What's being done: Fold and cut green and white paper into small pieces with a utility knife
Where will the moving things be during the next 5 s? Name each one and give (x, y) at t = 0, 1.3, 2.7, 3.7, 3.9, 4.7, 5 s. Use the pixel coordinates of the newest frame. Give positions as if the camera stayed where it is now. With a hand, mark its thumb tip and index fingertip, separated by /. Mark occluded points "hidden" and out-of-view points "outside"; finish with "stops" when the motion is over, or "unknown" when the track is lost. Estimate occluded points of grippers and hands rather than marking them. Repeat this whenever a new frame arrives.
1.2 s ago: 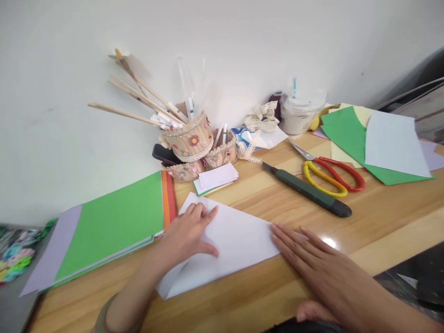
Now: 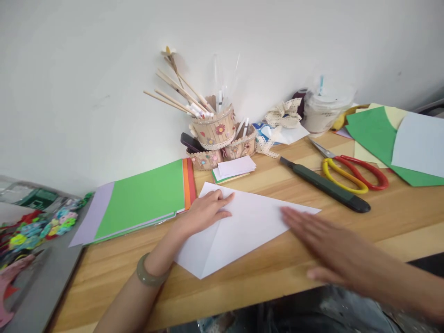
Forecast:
white paper sheet: (239, 225) (230, 225) (273, 253) (249, 229) (249, 231) (252, 203) (251, 203)
left hand: (228, 211)/(233, 195) (223, 318)/(218, 277) (205, 245)/(199, 226) (206, 232)/(214, 234) (204, 233)/(209, 233) (206, 214)/(203, 216) (205, 214)/(200, 212)
right hand: (300, 283)/(280, 222) (275, 215)/(269, 193) (286, 240)/(293, 241) (296, 237)/(275, 224) (297, 237)/(276, 225) (275, 214)/(282, 221) (275, 212)/(287, 221)

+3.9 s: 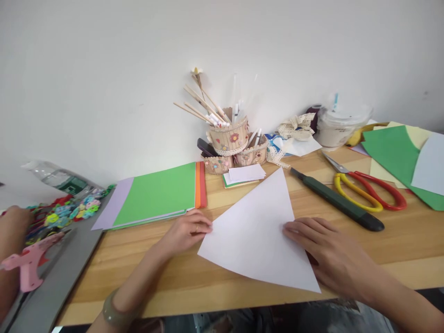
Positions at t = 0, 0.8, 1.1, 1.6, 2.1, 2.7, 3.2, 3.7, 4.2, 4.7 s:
white paper sheet: (255, 236) (260, 210) (259, 210) (257, 210) (257, 209) (258, 208) stops
left hand: (212, 232)/(216, 234) (214, 216)/(211, 217) (213, 215)/(209, 213) (213, 215)/(211, 216) (213, 216)/(208, 217) (213, 215)/(217, 215) (224, 231)/(249, 226) (224, 229)/(248, 227) (212, 227)/(235, 225) (196, 228)/(217, 222)
right hand: (303, 248)/(282, 233) (282, 222)/(289, 231) (282, 220)/(294, 232) (282, 223)/(294, 231) (282, 223)/(294, 230) (287, 226)/(273, 210) (273, 238)/(254, 227) (282, 226)/(266, 220) (283, 268)/(272, 233) (313, 273)/(299, 237)

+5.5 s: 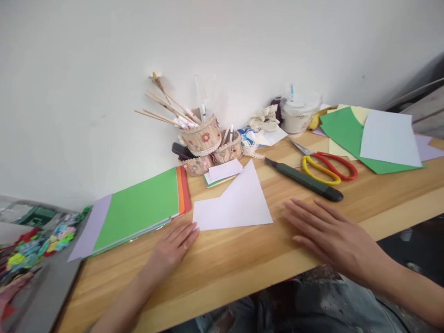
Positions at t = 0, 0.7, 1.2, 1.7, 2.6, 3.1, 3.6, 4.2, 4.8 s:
white paper sheet: (238, 203) (242, 207) (240, 216) (242, 217) (239, 217) (238, 221) (237, 221) (245, 209) (244, 208)
dark green utility knife: (305, 180) (299, 176) (298, 193) (296, 200) (302, 213) (311, 229) (316, 219) (322, 207) (319, 208)
left hand: (183, 241)/(201, 230) (244, 224)/(244, 199) (245, 232)/(244, 207) (257, 237)/(246, 203) (251, 227)/(244, 213) (247, 236)/(253, 213) (247, 236)/(253, 213) (264, 220)/(267, 200) (265, 220)/(273, 206)
right hand: (297, 234)/(282, 209) (297, 178)/(304, 174) (305, 188)/(315, 203) (301, 205)/(290, 194) (307, 215)/(289, 203) (320, 234)/(297, 217) unknown

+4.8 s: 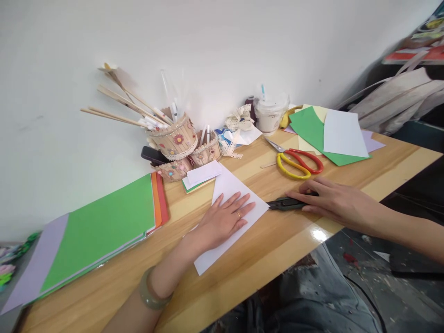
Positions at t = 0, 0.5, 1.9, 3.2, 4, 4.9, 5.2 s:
white paper sheet: (226, 211) hidden hidden (229, 210) (236, 214) stops
dark green utility knife: (294, 203) (293, 208) (280, 220) (269, 230) (279, 223) (281, 226) (278, 230)
right hand: (303, 207)/(284, 195) (303, 211)/(283, 198) (288, 223)/(268, 207) (276, 236)/(261, 215) (286, 229)/(267, 212) (292, 230)/(271, 214) (289, 233)/(267, 216)

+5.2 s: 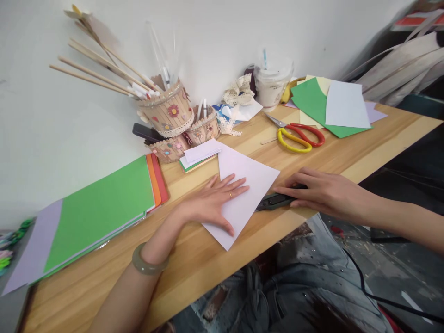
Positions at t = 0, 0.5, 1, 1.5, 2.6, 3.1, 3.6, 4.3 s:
white paper sheet: (237, 191) (237, 190) (237, 190) (237, 191) (238, 191) (235, 192) (239, 211) (268, 220)
dark green utility knife: (281, 200) (279, 204) (270, 214) (267, 217) (259, 261) (279, 153) (290, 157) (290, 157)
left hand: (237, 234)/(248, 188) (236, 235)/(249, 187) (238, 232)/(249, 187) (238, 216)/(250, 188) (238, 215)/(249, 187) (237, 214)/(252, 189) (239, 223)/(258, 199) (240, 204)/(253, 206)
right hand: (291, 202)/(270, 188) (288, 206)/(266, 193) (281, 214)/(261, 201) (278, 219)/(257, 205) (259, 285)/(241, 259) (282, 156)/(283, 149) (263, 186)/(261, 175) (287, 185)/(280, 183)

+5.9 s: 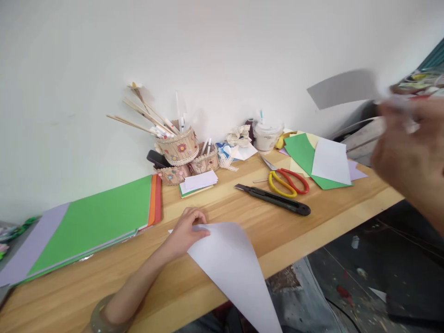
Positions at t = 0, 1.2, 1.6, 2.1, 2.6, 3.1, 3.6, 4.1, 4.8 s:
white paper sheet: (232, 266) (229, 243) (212, 253) (209, 246) (213, 244) (232, 244) (223, 242) (217, 233) (213, 231)
dark green utility knife: (275, 200) (275, 200) (261, 189) (263, 178) stops
white paper offcut strip: (350, 89) (326, 156) stops
left hand: (208, 230)/(204, 226) (195, 228)/(195, 230) (191, 242)/(203, 241) (182, 241)/(194, 236) (191, 246)/(189, 227) (191, 266)/(217, 258) (200, 267)/(213, 254) (186, 246)/(194, 246) (180, 232)/(180, 228)
right hand: (378, 130)/(373, 107) (241, 213)/(244, 213) (263, 194)/(258, 189) (237, 263)/(218, 220) (231, 237)/(224, 219) (252, 210)/(245, 201) (244, 271)/(222, 234) (252, 230)/(250, 226) (238, 211)/(233, 213)

